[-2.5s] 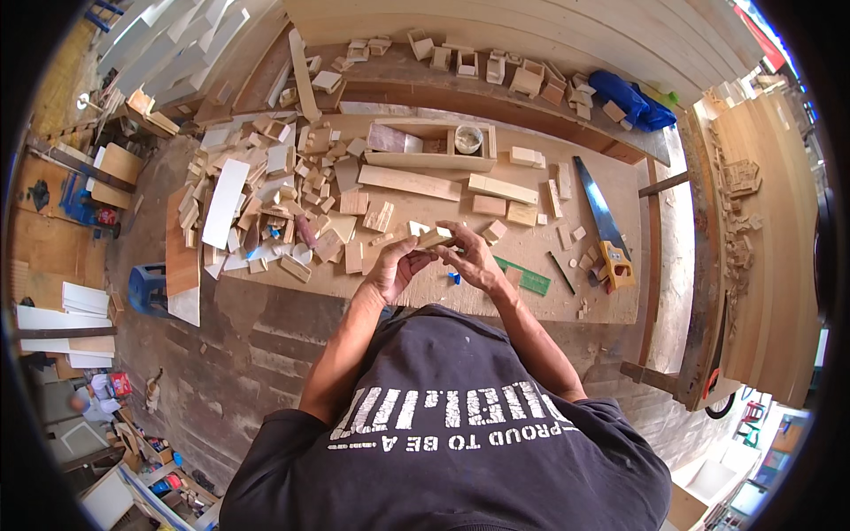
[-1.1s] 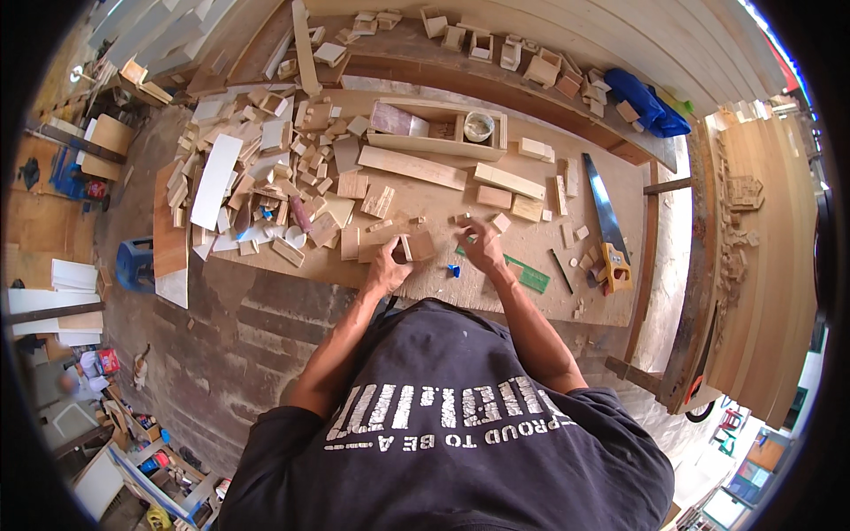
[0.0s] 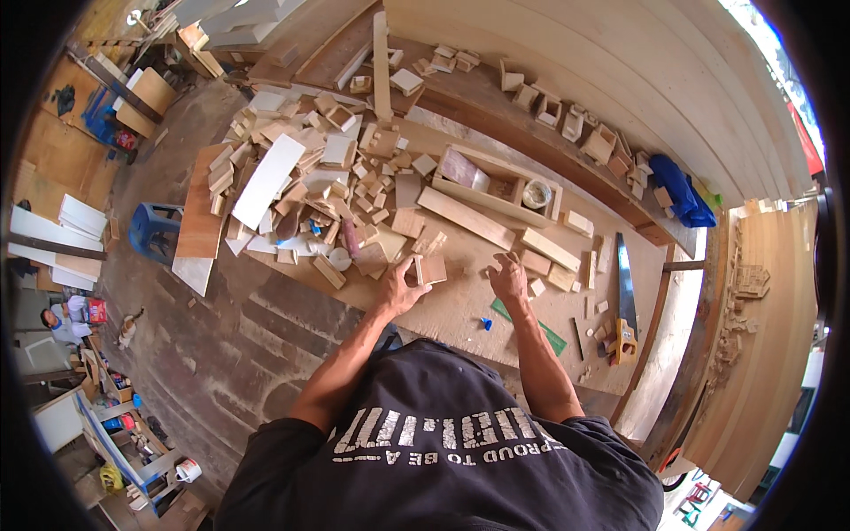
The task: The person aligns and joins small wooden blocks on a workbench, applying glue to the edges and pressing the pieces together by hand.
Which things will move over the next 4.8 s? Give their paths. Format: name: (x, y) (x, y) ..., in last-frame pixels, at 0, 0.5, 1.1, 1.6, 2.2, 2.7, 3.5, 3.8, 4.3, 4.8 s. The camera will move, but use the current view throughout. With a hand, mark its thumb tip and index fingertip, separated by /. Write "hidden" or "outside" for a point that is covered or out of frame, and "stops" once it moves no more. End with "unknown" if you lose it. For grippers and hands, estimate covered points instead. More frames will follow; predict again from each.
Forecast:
pale square wooden panel: (418, 271) (370, 230) (358, 224) (373, 237) (347, 216) (318, 202) (330, 208) (366, 225) (437, 280) (446, 289)
brownish square wooden panel: (433, 269) (385, 228) (373, 223) (387, 237) (363, 213) (332, 194) (347, 202) (385, 221) (451, 282) (458, 291)
small wooden cube: hidden hidden hidden hidden hidden hidden (409, 139) (451, 228) (515, 300) (500, 289)
left hand: (430, 287)/(422, 258) (383, 247)/(375, 217) (369, 241)/(365, 214) (382, 251)/(378, 223) (364, 231)/(352, 206) (335, 211)/(322, 191) (348, 219)/(339, 197) (379, 241)/(381, 221) (445, 298)/(440, 269) (449, 302)/(449, 274)
right hand: (490, 267)/(495, 255) (432, 209)/(435, 204) (466, 240)/(468, 244) (486, 273)/(492, 265) (411, 158)/(412, 153) (396, 141)/(400, 136) (411, 145)/(415, 141) (456, 237)/(455, 233) (507, 296)/(512, 289) (491, 293)/(494, 278)

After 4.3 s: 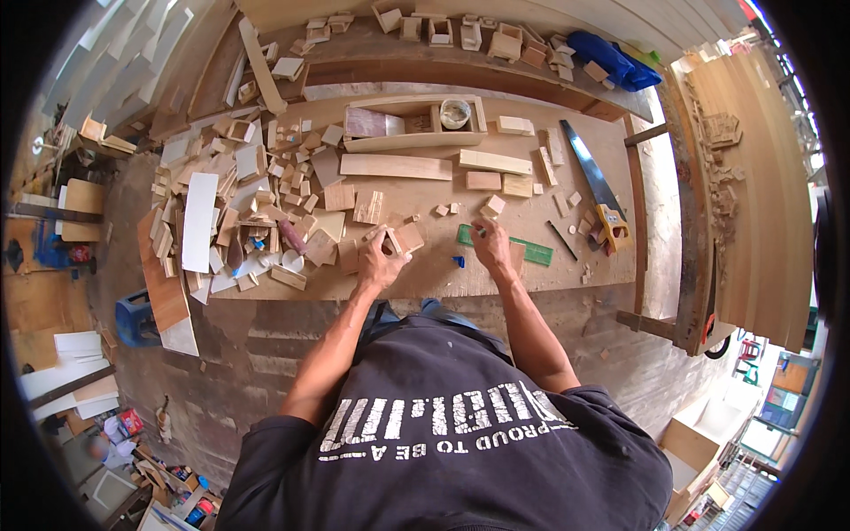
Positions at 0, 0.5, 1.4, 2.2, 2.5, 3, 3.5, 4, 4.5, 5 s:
pale square wooden panel: (393, 242) (406, 246) (407, 245) (406, 245) (402, 248) (398, 249) (402, 254) (400, 252) (357, 249) (302, 225)
brownish square wooden panel: (408, 238) (419, 244) (422, 243) (420, 243) (417, 246) (412, 245) (418, 252) (415, 247) (370, 239) (312, 212)
small wooden cube: (478, 230) (458, 225) (439, 236) hidden hidden hidden hidden hidden (449, 247) (449, 247)
tiny wooden offcut: (416, 218) (416, 218) (416, 218) (416, 218) (416, 218) (416, 218) (416, 218) (402, 207) (387, 196) (331, 140)
left hand: (409, 256)/(392, 230) (415, 258)/(403, 231) (417, 259)/(409, 231) (417, 259)/(409, 231) (413, 260)/(406, 232) (406, 260)/(401, 232) (409, 261)/(406, 236) (408, 260)/(401, 235) (375, 256)/(352, 232) (318, 233)/(295, 214)
right hand: (471, 229)/(474, 220) (454, 233)/(451, 217) (437, 240)/(431, 229) (444, 225)/(442, 217) (444, 246)/(446, 239) (433, 238)/(429, 229) (440, 227)/(435, 226) (424, 223)/(418, 214) (394, 196)/(386, 193) (326, 149)/(328, 143)

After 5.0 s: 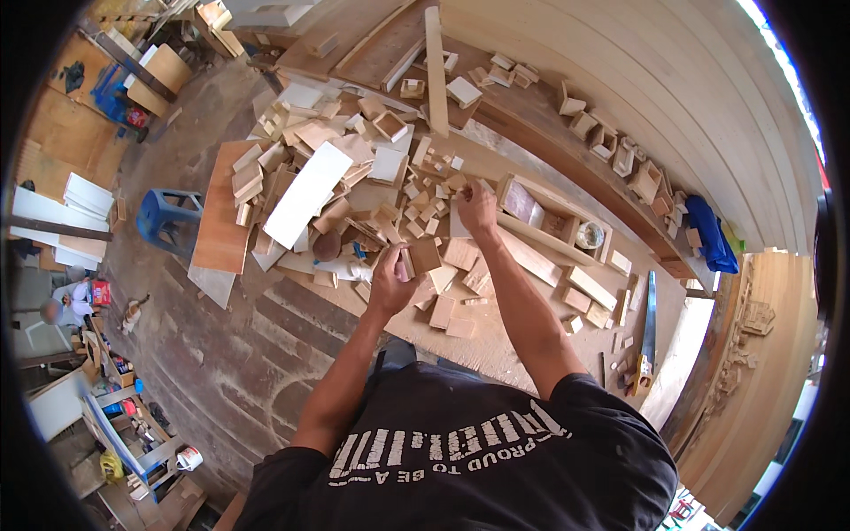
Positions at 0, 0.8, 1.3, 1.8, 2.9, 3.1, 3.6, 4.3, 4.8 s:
pale square wooden panel: (408, 263) (426, 262) (489, 311) (532, 343) (527, 321) (523, 318) (528, 315) (529, 321) (516, 324)
brownish square wooden panel: (424, 256) (446, 260) (512, 319) (581, 358) (537, 330) (533, 332) (534, 332) (536, 331) (528, 336)
left hand: (419, 278)/(406, 249) (437, 275)/(440, 262) (492, 311)/(505, 305) (524, 360)/(544, 321) (528, 334)/(530, 299) (523, 335)/(526, 292) (527, 331)/(528, 301) (520, 338)/(526, 319) (513, 345)/(513, 324)
right hand: (456, 196)/(459, 191) (473, 249)/(461, 238) (539, 321)/(529, 312) (593, 353)/(590, 340) (537, 323)/(531, 313) (545, 320)/(538, 308) (541, 321)/(534, 313) (528, 343)/(539, 316) (538, 347)/(528, 318)

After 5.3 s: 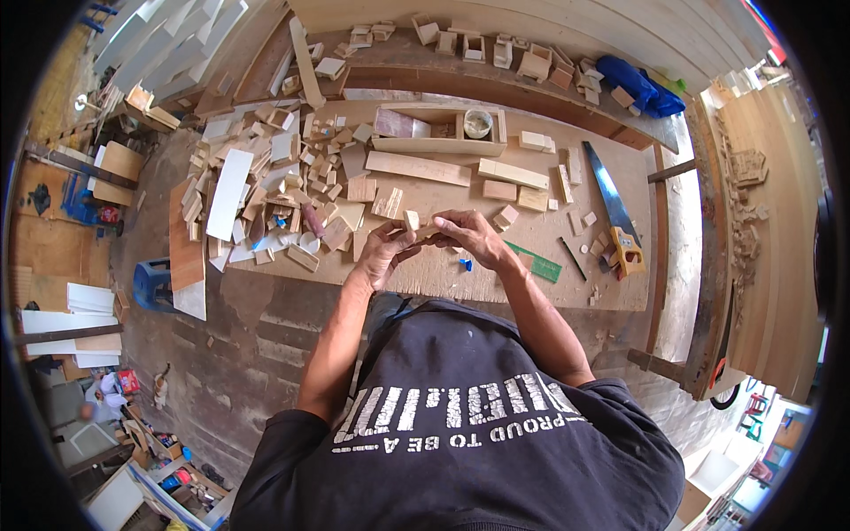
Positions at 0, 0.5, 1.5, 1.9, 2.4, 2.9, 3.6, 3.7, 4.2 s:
pale square wooden panel: (412, 223) (407, 227) (423, 236) stops
left hand: (413, 235)/(414, 224) (421, 241)/(404, 222) (428, 254)/(421, 221) stops
right hand: (438, 219)/(432, 226) (465, 232)/(466, 229) (454, 232)/(447, 222) (452, 233)/(444, 222) (458, 249)/(458, 242) (449, 251)/(449, 222) (443, 249)/(438, 223) stops

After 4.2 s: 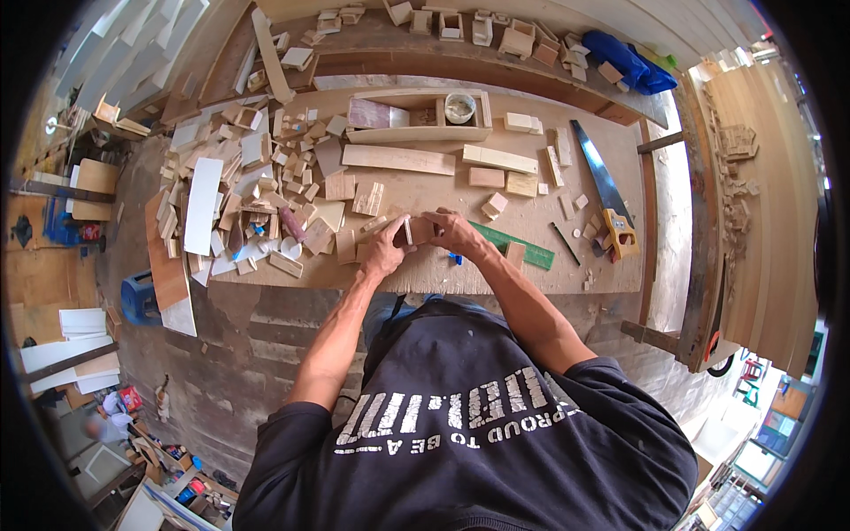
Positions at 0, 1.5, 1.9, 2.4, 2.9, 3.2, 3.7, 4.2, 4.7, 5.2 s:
pale square wooden panel: (408, 231) (418, 243) (441, 214) (384, 221) (372, 228) (387, 221) (420, 202) (411, 196) (398, 226) (390, 217)
brownish square wooden panel: (422, 231) (403, 251) (405, 238) stops
small wooden cube: (430, 223) (430, 223) (430, 223) (430, 223) (445, 212) (443, 197) (463, 195) (458, 202) (425, 222) (441, 220)
left hand: (414, 247)/(409, 216) (405, 250)/(409, 244) (411, 242)/(386, 214) (380, 214)/(379, 204) (379, 220)/(369, 212) (394, 216)/(387, 205) (433, 204)/(431, 182) (430, 203)/(430, 177) (414, 228)/(418, 206) (399, 223)/(400, 196)
right hand: (431, 241)/(422, 214) (432, 242)/(426, 224) (450, 216)/(445, 209) (432, 210)/(430, 204) (436, 214)/(441, 210) (442, 207)/(449, 199) (462, 199)/(455, 183) (466, 208)/(456, 190) (447, 220)/(454, 206) (463, 215)/(461, 203)

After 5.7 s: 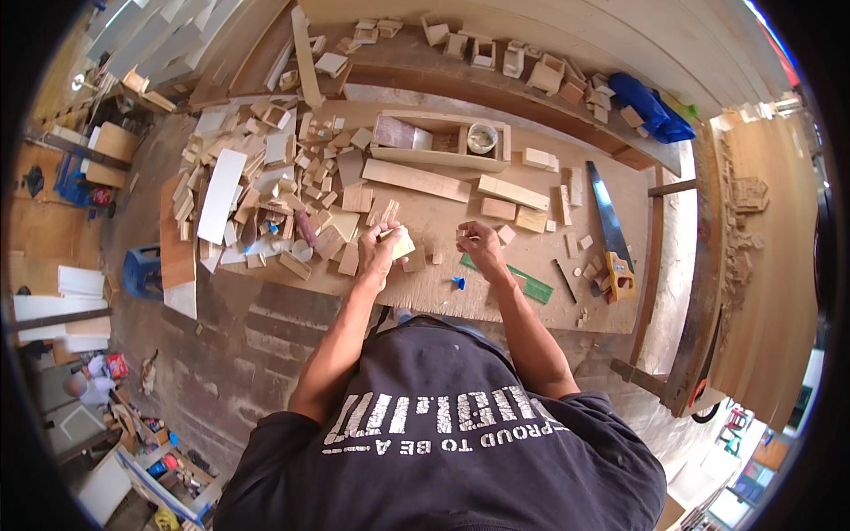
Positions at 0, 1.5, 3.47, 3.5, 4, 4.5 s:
pale square wooden panel: (400, 243) (416, 228) (412, 226) (414, 223) (418, 214) (436, 188)
small wooden cube: (462, 234) (436, 222) (455, 229) stops
left hand: (401, 231)/(400, 225) (430, 225)/(426, 221) (416, 239)/(414, 206) (417, 235)/(416, 203) (422, 223)/(422, 195) (442, 199)/(436, 171)
right hand: (459, 235)/(459, 228) (442, 225)/(438, 221) (493, 195)/(496, 185) (495, 182)/(498, 171) (490, 145)/(487, 144) (489, 144)/(488, 137)

